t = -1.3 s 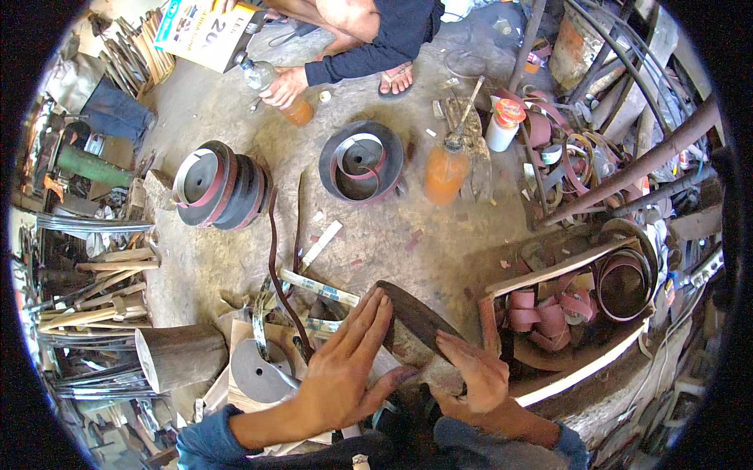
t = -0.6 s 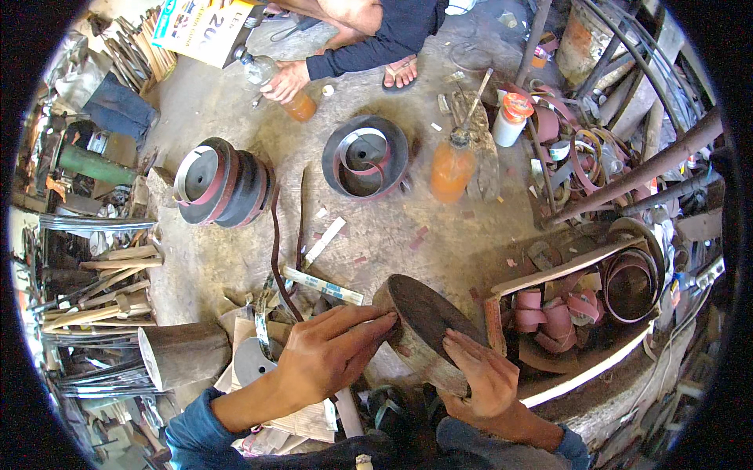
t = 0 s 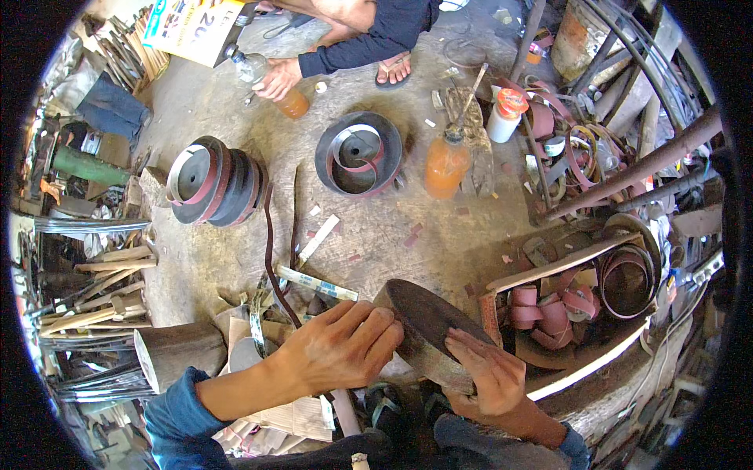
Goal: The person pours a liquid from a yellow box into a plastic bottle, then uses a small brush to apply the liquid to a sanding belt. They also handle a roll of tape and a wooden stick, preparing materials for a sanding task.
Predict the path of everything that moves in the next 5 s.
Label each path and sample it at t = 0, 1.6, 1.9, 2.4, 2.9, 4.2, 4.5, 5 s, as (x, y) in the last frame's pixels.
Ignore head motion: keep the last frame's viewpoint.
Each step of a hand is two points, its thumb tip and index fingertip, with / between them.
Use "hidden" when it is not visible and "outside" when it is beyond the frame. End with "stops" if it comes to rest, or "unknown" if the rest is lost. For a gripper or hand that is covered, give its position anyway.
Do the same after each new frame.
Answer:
dark round sanding wheel: (428, 335) (448, 379) (445, 381) (434, 390) (437, 394) (439, 399) (443, 400) (416, 382)
left hand: (380, 357)/(389, 328) (394, 388)/(446, 370) (392, 392)/(438, 383) (385, 393)/(417, 377) (379, 409)/(397, 390) (398, 406)/(426, 394) (394, 413)/(418, 395) (388, 409)/(407, 362)
right hand: (447, 378)/(449, 337) (459, 395)/(464, 357) (458, 398)/(461, 360) (453, 402)/(449, 361) (454, 408)/(445, 374) (454, 422)/(456, 382) (455, 426)/(457, 383) (443, 396)/(453, 356)

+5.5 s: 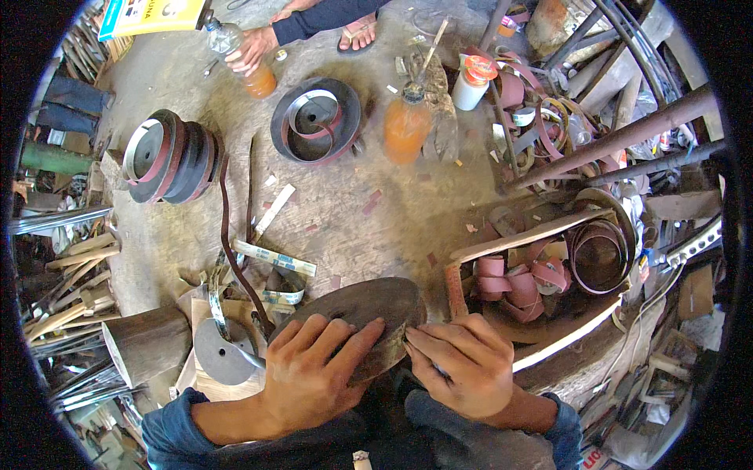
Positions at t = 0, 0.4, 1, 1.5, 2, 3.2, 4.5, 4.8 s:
dark round sanding wheel: (353, 329) (355, 331) (378, 340) (391, 352) (393, 330) (366, 345) (376, 348) (379, 351)
left hand: (360, 377)/(380, 322) (361, 371)/(377, 318) (363, 361)/(384, 313) (362, 368)/(377, 340) (362, 374)/(386, 358) (348, 363)/(355, 319) (367, 375)/(351, 315) (368, 376)/(350, 318)
right hand: (416, 356)/(413, 333) (417, 342)/(422, 327) (403, 358)/(402, 304) (403, 379)/(436, 336) (408, 378)/(440, 360) (422, 381)/(413, 369) (431, 388)/(417, 389) (424, 395)/(410, 387)

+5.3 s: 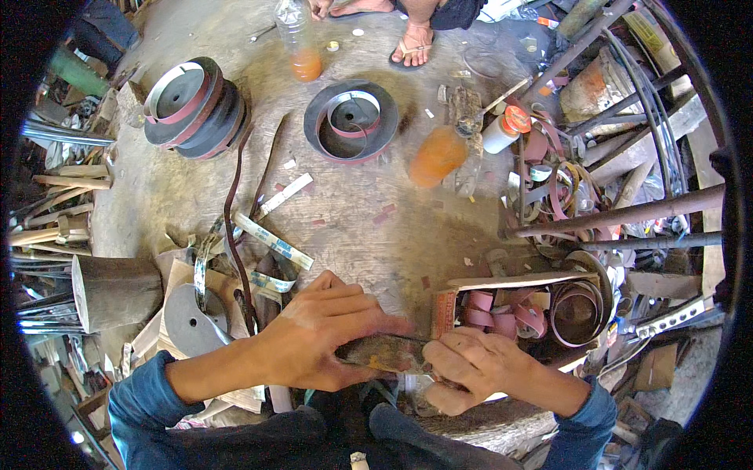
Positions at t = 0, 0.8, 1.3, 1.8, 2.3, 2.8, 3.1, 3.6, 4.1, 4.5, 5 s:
dark round sanding wheel: (386, 355) (370, 362) (337, 360) (351, 328) (348, 305) (356, 297) stops
wide pink sanding belt loop: (535, 146) (535, 146) (535, 146) (535, 146) (535, 146) (535, 146) (535, 146) (523, 149) (587, 163) (594, 198) (541, 145)
left hand: (376, 375)/(400, 330) (346, 369)/(353, 359) (316, 341)/(322, 327) (343, 269)/(346, 268) (340, 263)/(344, 250) (420, 285)/(392, 242) (424, 275)/(397, 241) (430, 270)/(406, 245) (425, 276)/(404, 258) (416, 286)/(399, 272) (401, 273)/(391, 264)
right hand: (431, 382)/(430, 379) (383, 391)/(384, 354) (351, 378)/(361, 350) (447, 344)/(442, 337) (552, 208)/(561, 202) (586, 209)/(580, 210) (573, 248)/(564, 252) (531, 146)/(548, 152) (618, 165)/(618, 161) (621, 199)/(614, 202) (566, 358)/(549, 359)

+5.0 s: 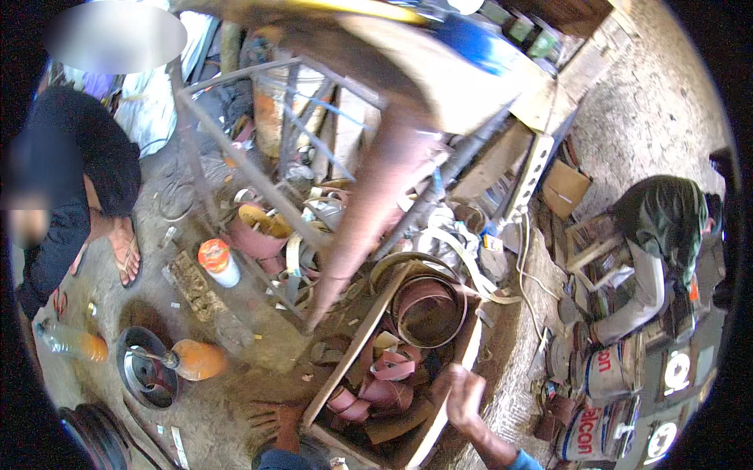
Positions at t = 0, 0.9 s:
left hand: (296, 407)/(285, 406) (244, 412)/(233, 390)
right hand: (450, 367)/(440, 377) (498, 343)/(521, 334)

